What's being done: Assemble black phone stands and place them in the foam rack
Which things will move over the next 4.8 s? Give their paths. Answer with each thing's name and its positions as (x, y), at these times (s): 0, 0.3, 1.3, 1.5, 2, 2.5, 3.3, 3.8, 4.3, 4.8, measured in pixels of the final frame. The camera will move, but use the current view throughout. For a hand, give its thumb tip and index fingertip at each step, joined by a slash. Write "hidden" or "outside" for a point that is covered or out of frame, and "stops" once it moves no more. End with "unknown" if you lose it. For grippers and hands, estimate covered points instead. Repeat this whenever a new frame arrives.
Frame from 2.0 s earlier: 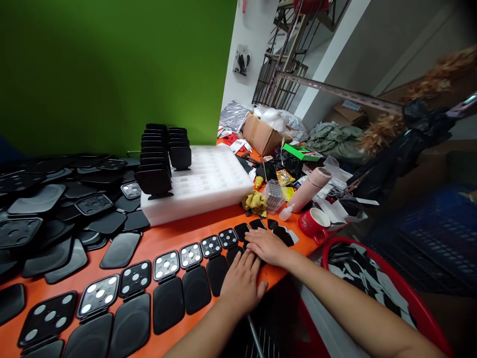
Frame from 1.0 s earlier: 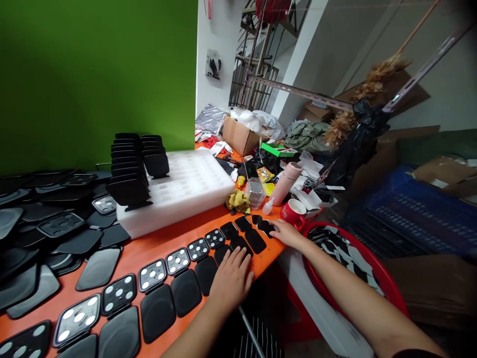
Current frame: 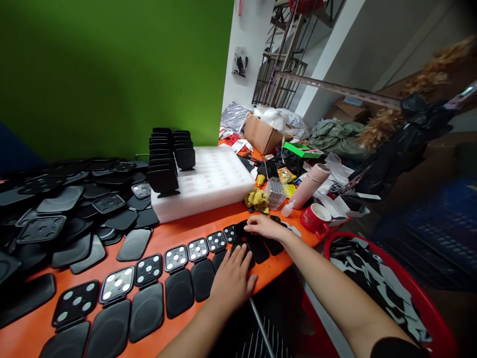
glossy black square plate: (241, 229) (231, 233) (231, 234) (232, 233) (232, 234) (228, 236) (229, 235) (231, 231) (233, 235) (233, 235)
right hand: (245, 228)/(251, 231) (234, 230)/(240, 233) (234, 231)/(241, 234) (233, 231)/(240, 234) (231, 230)/(239, 229) (230, 245)/(224, 233) (234, 238)/(225, 230) (235, 240)/(226, 237) (325, 193)/(325, 193) unknown

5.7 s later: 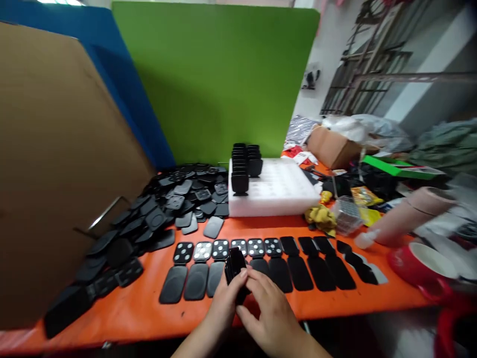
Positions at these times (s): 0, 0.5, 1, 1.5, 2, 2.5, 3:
stack of black square plates: (236, 271) (226, 288) (222, 288) (218, 312) (220, 302) (232, 279) (227, 276)
left hand: (245, 272)/(248, 264) (226, 307)/(233, 275) (227, 304)/(227, 277) (218, 332)/(220, 298) (221, 319)/(220, 293) (222, 287)/(223, 277) (229, 287)/(227, 273)
right hand: (246, 305)/(239, 280) (234, 276)/(229, 260) (229, 280)/(227, 265) (226, 303)/(225, 284) (229, 297)/(228, 277) (250, 271)/(243, 264) (241, 274)/(238, 267)

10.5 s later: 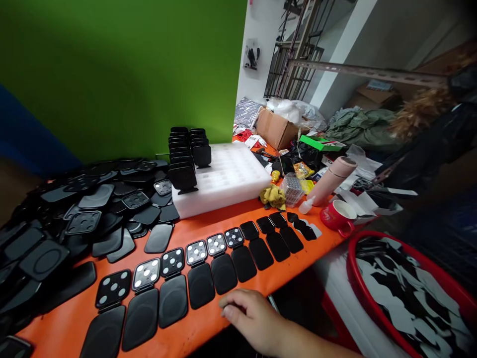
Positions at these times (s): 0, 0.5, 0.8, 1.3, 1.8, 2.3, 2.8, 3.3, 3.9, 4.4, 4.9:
glossy black square plate: (308, 233) (308, 233) (308, 233) (308, 233) (308, 231) (313, 232) (269, 274) (261, 273) (260, 248) (233, 237) (232, 237)
glossy black square plate: hidden hidden hidden hidden hidden (312, 234) (268, 278) (260, 277) (249, 268) (257, 273) (256, 273)
right hand: (228, 312)/(218, 310) (267, 251)/(259, 249) (260, 243)/(250, 238) (254, 245)/(246, 238) (313, 237)/(306, 224) (314, 231)/(323, 234) (276, 275)/(278, 274) (266, 264)/(268, 268) (266, 248)/(271, 252) (238, 235)/(245, 239) (238, 235)/(246, 238)

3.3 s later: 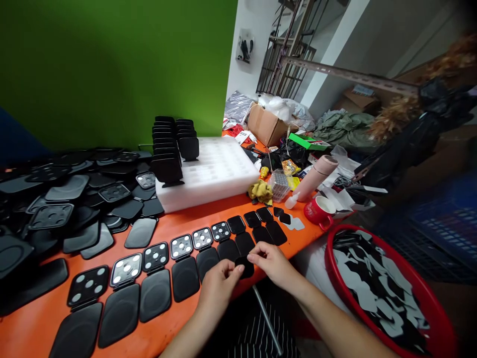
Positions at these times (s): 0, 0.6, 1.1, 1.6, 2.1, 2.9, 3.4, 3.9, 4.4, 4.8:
glossy black square plate: (245, 265) (245, 241) (220, 231) stops
glossy black square plate: (244, 268) (234, 260) (243, 265) (244, 266) (244, 266) (244, 266) (244, 260) (228, 239) (205, 238) (205, 238)
left hand: (242, 267)/(233, 279) (231, 260)/(231, 274) (238, 262)/(241, 256) (237, 261)/(241, 256) (237, 261)/(241, 255) (237, 262)/(241, 256) (235, 261)/(240, 256) (223, 271)/(227, 258) (219, 276)/(224, 258) (219, 275)/(224, 258)
right hand: (250, 256)/(252, 260) (251, 241)/(256, 245) (224, 229)/(231, 233) (224, 229)/(232, 233) (222, 229)/(232, 231) (221, 230)/(230, 232) (235, 242)/(236, 248) (231, 236)/(232, 238) (206, 232)/(207, 236) (205, 232)/(207, 235)

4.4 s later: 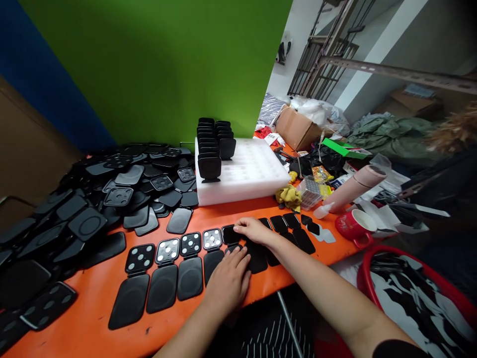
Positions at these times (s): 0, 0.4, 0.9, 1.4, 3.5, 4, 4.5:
right hand: (235, 229)/(236, 232) (235, 229)/(236, 231) (234, 228)/(235, 231) (235, 228)/(237, 230) (320, 230)/(316, 228) (315, 229)/(312, 220) (318, 227)/(319, 225)

